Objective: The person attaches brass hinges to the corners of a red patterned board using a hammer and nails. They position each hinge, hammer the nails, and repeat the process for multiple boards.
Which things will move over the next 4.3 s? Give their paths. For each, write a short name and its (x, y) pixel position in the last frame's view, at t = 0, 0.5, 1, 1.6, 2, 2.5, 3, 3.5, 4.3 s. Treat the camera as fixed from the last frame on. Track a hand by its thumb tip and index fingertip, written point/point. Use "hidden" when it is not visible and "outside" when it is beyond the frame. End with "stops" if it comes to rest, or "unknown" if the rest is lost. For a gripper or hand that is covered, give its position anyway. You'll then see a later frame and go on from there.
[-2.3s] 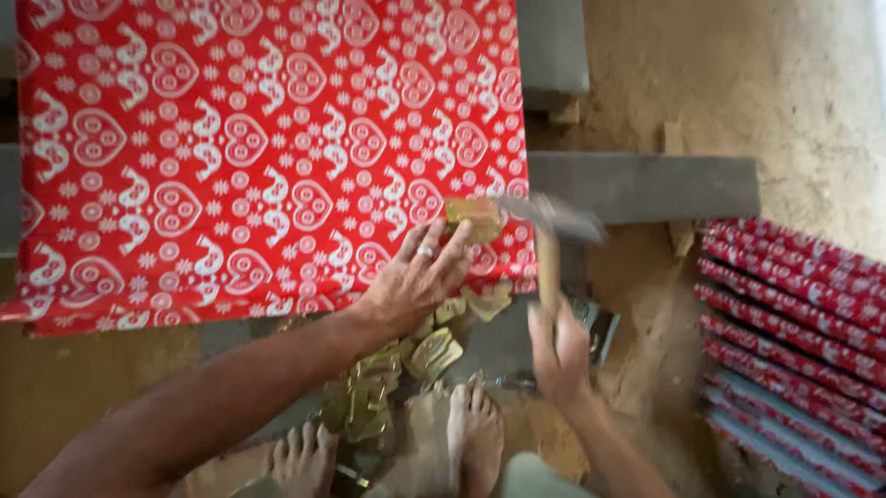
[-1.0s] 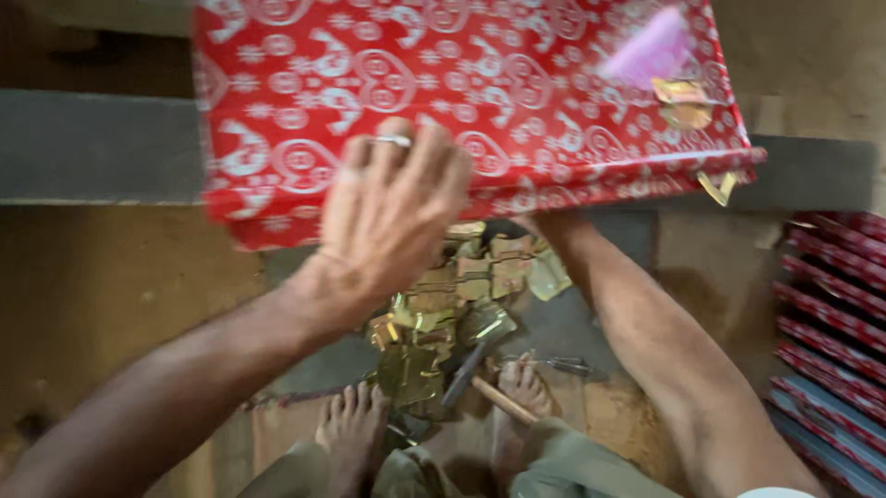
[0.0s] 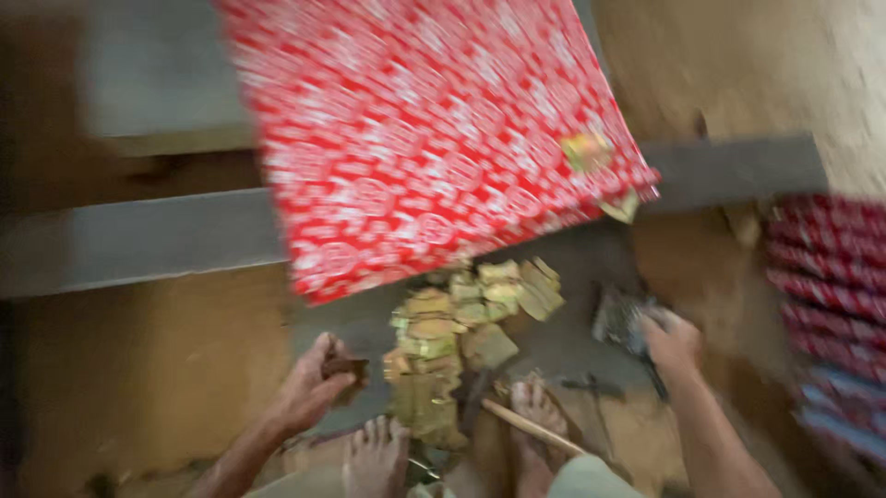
red patterned board: (436, 118) (436, 118) (436, 118) (436, 118) (436, 118) (436, 118) (436, 118) (436, 118) (413, 142)
wooden-handled hammer: (519, 422) (519, 422) (519, 422) (503, 403) (517, 399) (506, 400) (507, 404) (500, 404) (500, 404)
brass hinge: hidden hidden (72, 405) (359, 211) (361, 224) (366, 221) (359, 221) (370, 219) (351, 135)
left hand: (359, 373)/(348, 343) outside/(206, 464) (132, 369)/(78, 327) (373, 195)/(381, 178) (353, 245)/(351, 215) (352, 235)/(350, 215) (321, 188)/(307, 171) (379, 285)/(371, 237) (334, 211)/(343, 171)

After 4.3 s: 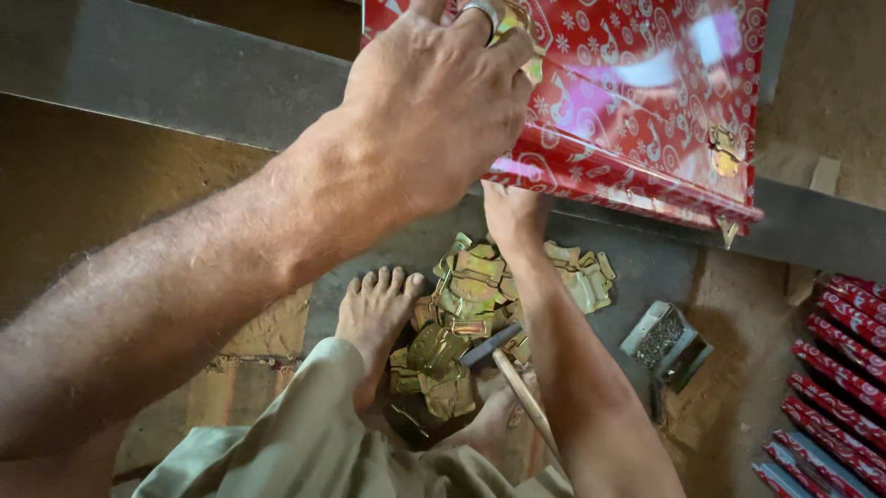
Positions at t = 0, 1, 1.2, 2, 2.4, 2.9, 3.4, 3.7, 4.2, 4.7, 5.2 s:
red patterned board: (609, 83) (561, 72) stops
wooden-handled hammer: (522, 390) (545, 389) (547, 367) (519, 184) (529, 185) (548, 208) (544, 190) (762, 359) (532, 231) (524, 409) (535, 418)
brass hinge: (515, 35) (450, 125) (450, 126) (462, 125) (463, 127) (463, 126) (463, 126) (463, 128) (462, 126) (451, 125) (449, 128)
left hand: (461, 135)/(493, 85) (416, 200)/(450, 150) (429, 202)/(452, 148) (444, 149)/(464, 146) (441, 153)/(469, 150) (445, 151)/(474, 146) (451, 152)/(474, 141) (448, 150)/(478, 143) (452, 153)/(480, 145) (425, 159)/(421, 118) (428, 176)/(418, 122)
right hand: (488, 161)/(496, 155) (571, 430)/(585, 426) (575, 407)/(579, 409) (541, 240)/(555, 239) (541, 243)/(556, 245) (570, 242)/(537, 271) (551, 230)/(566, 241) (579, 263)/(587, 260) (536, 254)/(548, 256) (552, 407)/(548, 401) (537, 385)/(536, 387)

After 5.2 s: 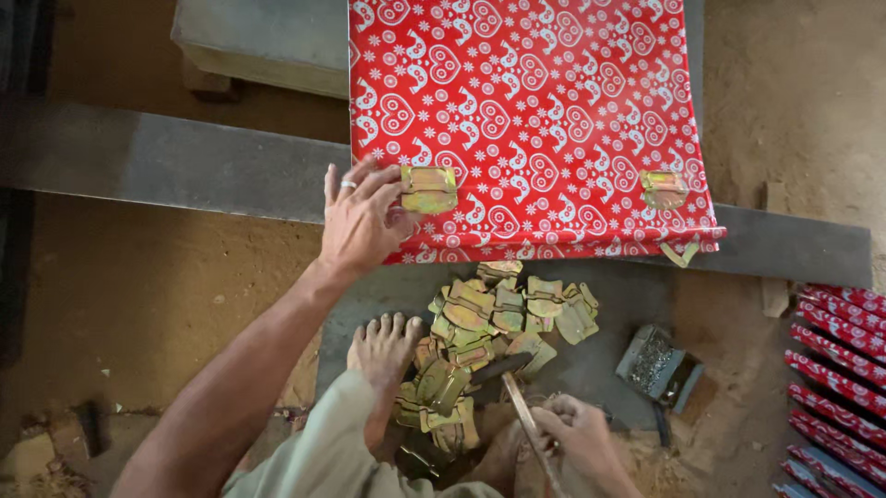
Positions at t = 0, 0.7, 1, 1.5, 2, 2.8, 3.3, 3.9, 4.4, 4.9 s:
red patterned board: (523, 108) (562, 123) (542, 127) (513, 137) stops
wooden-handled hammer: (525, 415) (525, 415) (525, 415) (540, 420) (490, 261) (475, 241) (549, 236) (626, 307) (492, 255) (525, 433)
brass hinge: (429, 190) (510, 122) (487, 146) (453, 194) (454, 191) (456, 192) (457, 192) (457, 191) (453, 191) (464, 194)
left hand: (416, 229)/(403, 188) (461, 188)/(469, 129) (431, 222)/(451, 166) (406, 257)/(428, 204) (429, 200)/(432, 185) (430, 203)/(433, 188) (430, 203)/(432, 189) (432, 200)/(432, 187) (431, 202)/(430, 184) (476, 197)/(461, 163)
right hand: (537, 411)/(537, 414) (451, 213)/(452, 212) (461, 233)/(464, 231) (554, 465)/(567, 459) (515, 313)/(524, 317) (502, 287)/(516, 295) (553, 293)/(545, 294) (529, 292)/(539, 299) (508, 298)/(514, 304) (546, 409)/(548, 417)

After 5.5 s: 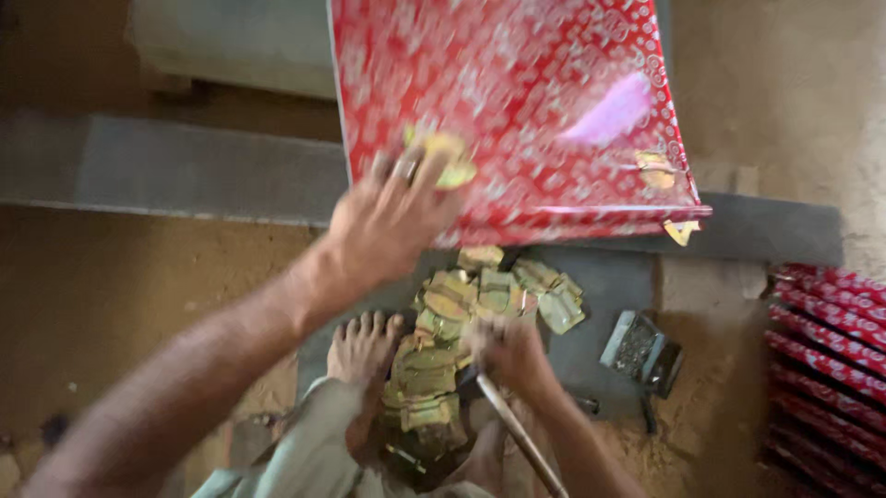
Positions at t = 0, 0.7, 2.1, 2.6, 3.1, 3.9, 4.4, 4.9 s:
red patterned board: (509, 104) (469, 115) (444, 99) (444, 99) (444, 99) (444, 99) (444, 99) (489, 96)
wooden-handled hammer: (512, 422) (512, 422) (469, 230) (472, 223) (503, 244) (708, 269) (491, 400) (476, 416)
brass hinge: (443, 158) (417, 182) (416, 216) (415, 214) (413, 215) (415, 213) (410, 211) (461, 139)
left hand: (418, 225)/(451, 187) (405, 244)/(438, 203) (439, 277)/(411, 201) (438, 277)/(416, 206) (438, 278)/(407, 202) (440, 274)/(407, 203) (401, 279)/(408, 227) (456, 223)/(456, 193)
right hand: (470, 334)/(469, 332) (481, 303)/(488, 292) (495, 279)/(511, 281) (492, 279)/(503, 281) (496, 275)/(500, 284) (551, 277)/(546, 271) (524, 422)/(530, 423) (503, 371)/(507, 377)

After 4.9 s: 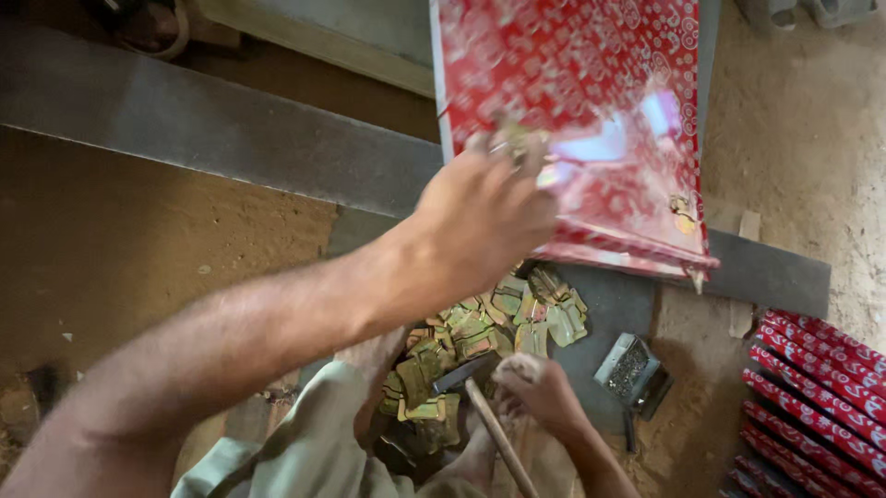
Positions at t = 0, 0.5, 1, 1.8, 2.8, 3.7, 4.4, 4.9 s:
red patterned board: (574, 118) (560, 143) (555, 141) (540, 143) stops
wooden-handled hammer: (494, 426) (494, 426) (494, 426) (519, 342) (485, 246) (537, 252) outside (590, 325)
brass hinge: (523, 149) hidden hidden (473, 222) (468, 225) (467, 224) (469, 225) (469, 218)
left hand: (505, 229)/(510, 200) (524, 222)/(534, 206) (500, 239)/(530, 206) (451, 279)/(467, 258) (447, 277)/(461, 257) (445, 275)/(458, 256) (449, 275)/(466, 262) (444, 268)/(464, 249)
right hand: (501, 374)/(503, 380) (471, 246)/(472, 238) (451, 231)/(463, 220) (540, 382)/(540, 379) (501, 280)/(517, 282) (525, 288)/(528, 285) outside (572, 365)/(569, 367)

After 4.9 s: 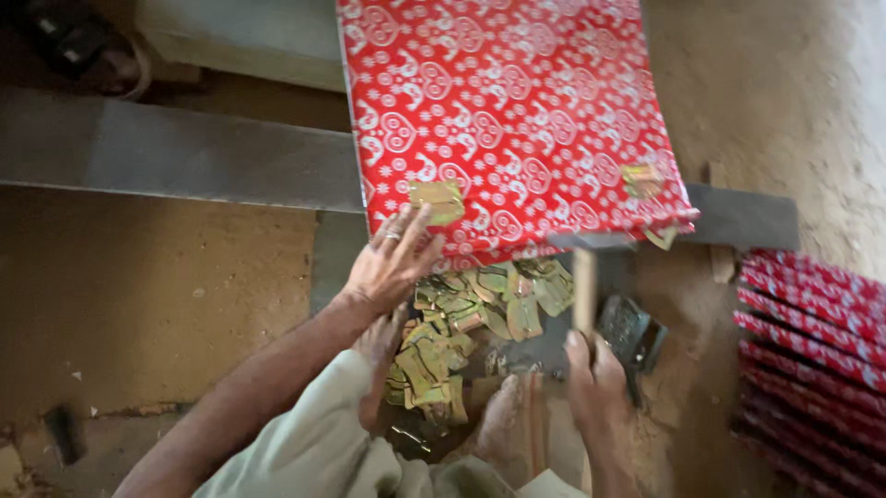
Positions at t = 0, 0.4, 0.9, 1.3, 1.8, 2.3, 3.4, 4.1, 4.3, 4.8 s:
red patterned board: (509, 108) (509, 108) (509, 108) (509, 108) (509, 108) (509, 108) (532, 62) (748, 126) (775, 92) (770, 95)
wooden-handled hammer: (584, 293) (484, 208) (681, 240) (605, 190) (437, 142) (428, 161) (519, 391) hidden hidden hidden
brass hinge: (438, 202) (437, 208) (434, 207) (435, 207) (427, 204) (427, 204) (427, 204) (641, 72) (720, 25) (712, 5)
left hand: (421, 260)/(438, 236) (426, 267)/(434, 244) (421, 266)/(431, 245) (423, 267)/(433, 244) (428, 264)/(441, 239) (435, 280)/(452, 239) (453, 270)/(470, 245) (568, 175)/(602, 163) (564, 235)/(584, 210) (564, 241)/(582, 215)
right hand: (573, 340)/(571, 344) (500, 264)/(509, 264) (577, 257)/(572, 256) (529, 248)/(529, 256) (447, 168)/(438, 196) (446, 182)/(444, 217) (611, 255)/(615, 223) (660, 247)/(680, 246) (695, 184)/(716, 174) (658, 141)/(682, 139)

